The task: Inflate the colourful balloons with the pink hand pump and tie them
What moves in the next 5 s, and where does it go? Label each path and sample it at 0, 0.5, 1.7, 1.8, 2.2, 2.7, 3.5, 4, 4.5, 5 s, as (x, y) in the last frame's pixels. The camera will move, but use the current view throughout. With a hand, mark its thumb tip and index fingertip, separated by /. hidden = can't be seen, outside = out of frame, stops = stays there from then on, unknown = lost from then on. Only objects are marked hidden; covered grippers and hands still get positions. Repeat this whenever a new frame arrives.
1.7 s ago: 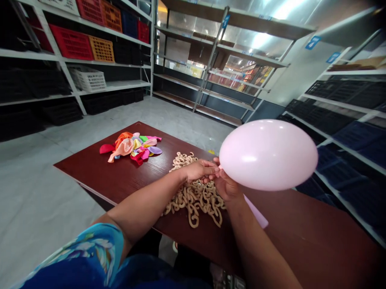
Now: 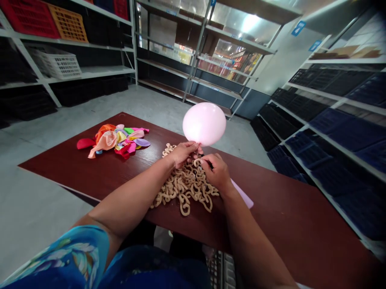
light pink balloon: (204, 124) (219, 132) (207, 132) (204, 130) (205, 124) (240, 140) (212, 137) (205, 134) (205, 131) (205, 134)
left hand: (200, 144)/(201, 149) (206, 151)/(208, 156) (200, 149)/(198, 148) (200, 150)/(198, 147) (204, 157)/(204, 154) (204, 157)/(203, 155) (194, 147)/(195, 155) (200, 152)/(200, 158) (205, 153)/(204, 159) (200, 150)/(201, 156)
right hand: (204, 161)/(202, 162) (209, 159)/(207, 160) (204, 149)/(199, 159) (204, 153)/(200, 159) (197, 157)/(197, 151) (202, 154)/(199, 154) (201, 158)/(197, 155) (204, 156)/(203, 155) (208, 155)/(208, 157) (205, 156)/(203, 154)

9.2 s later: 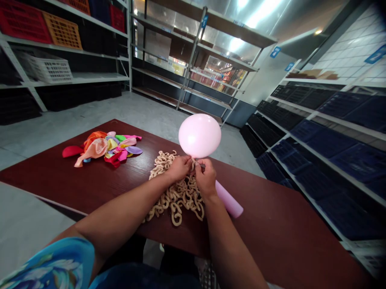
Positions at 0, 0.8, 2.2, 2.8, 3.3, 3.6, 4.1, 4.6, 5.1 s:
light pink balloon: (200, 136) (204, 136) (187, 126) (189, 134) hidden hidden hidden hidden hidden
peach balloon: (96, 149) (96, 149) (96, 149) (96, 149) (88, 157) (114, 140) (172, 145) (160, 143) (154, 142)
pink hand pump: (227, 199) (227, 199) (227, 199) (227, 199) (227, 199) (227, 199) (227, 199) (212, 186) (200, 168)
left hand: (194, 159)/(194, 166) (203, 170)/(199, 175) (190, 160)/(188, 154) (190, 164)/(191, 166) (189, 159)/(192, 161) unknown
right hand: (198, 164)/(198, 162) (206, 161)/(209, 163) (196, 151)/(203, 148) (192, 139)/(197, 138) (80, 164)/(69, 159) (112, 131)/(111, 132) (178, 144)/(175, 144) (205, 180)/(209, 173) (195, 175)/(198, 164)

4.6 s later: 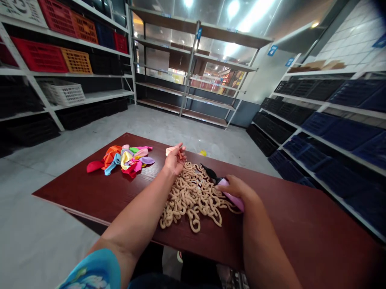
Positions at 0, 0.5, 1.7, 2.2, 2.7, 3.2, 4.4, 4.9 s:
peach balloon: (171, 151) (164, 151) (174, 153) (165, 157) (139, 143) (151, 142) (138, 140) (152, 137)
pink hand pump: (227, 189) (211, 173) (208, 174) (203, 173) (210, 170) (199, 170) (209, 171) (201, 170)
left hand: (179, 146)/(181, 144) (176, 149)/(173, 145) (183, 149)/(186, 150) (175, 144)/(177, 156) (159, 140)/(161, 149) (172, 141)/(170, 151) (164, 139)/(162, 148) (175, 140)/(173, 153)
right hand: (218, 184)/(222, 176) (208, 179)/(210, 169) (201, 181)/(203, 167) (197, 183)/(201, 164) (213, 178)/(217, 172) (199, 179)/(205, 171) (211, 182)/(215, 175) (200, 181)/(204, 171)

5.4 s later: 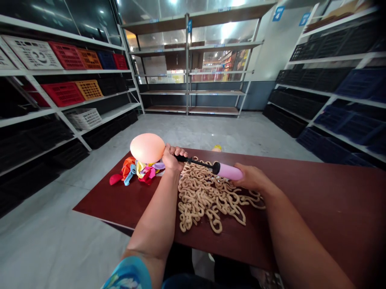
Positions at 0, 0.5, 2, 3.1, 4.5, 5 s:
peach balloon: (148, 149) (155, 145) (151, 146) (153, 145) (143, 148) (149, 143)
pink hand pump: (225, 171) (211, 171) (213, 170) (209, 170) (222, 169) (211, 170)
left hand: (169, 142)/(171, 155) (177, 143)/(178, 157) (175, 144)/(175, 157) (177, 144)/(179, 157) (170, 144)/(172, 156) (176, 144)/(177, 157)
right hand: (233, 181)/(233, 173) (217, 181)/(219, 170) (218, 179)/(223, 170) (214, 180)/(218, 169) (231, 179)/(233, 172) (218, 180)/(220, 168)

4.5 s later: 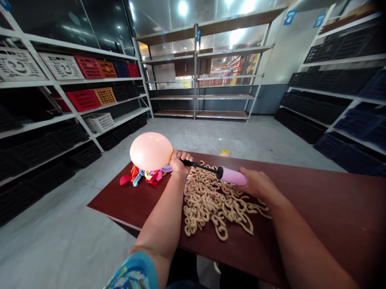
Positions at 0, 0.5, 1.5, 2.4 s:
pink hand pump: (229, 175) (217, 175) (227, 175) (228, 176)
right hand: (238, 186)/(240, 178) (224, 185)/(226, 174) (238, 187)/(238, 179) (239, 188)/(239, 179)

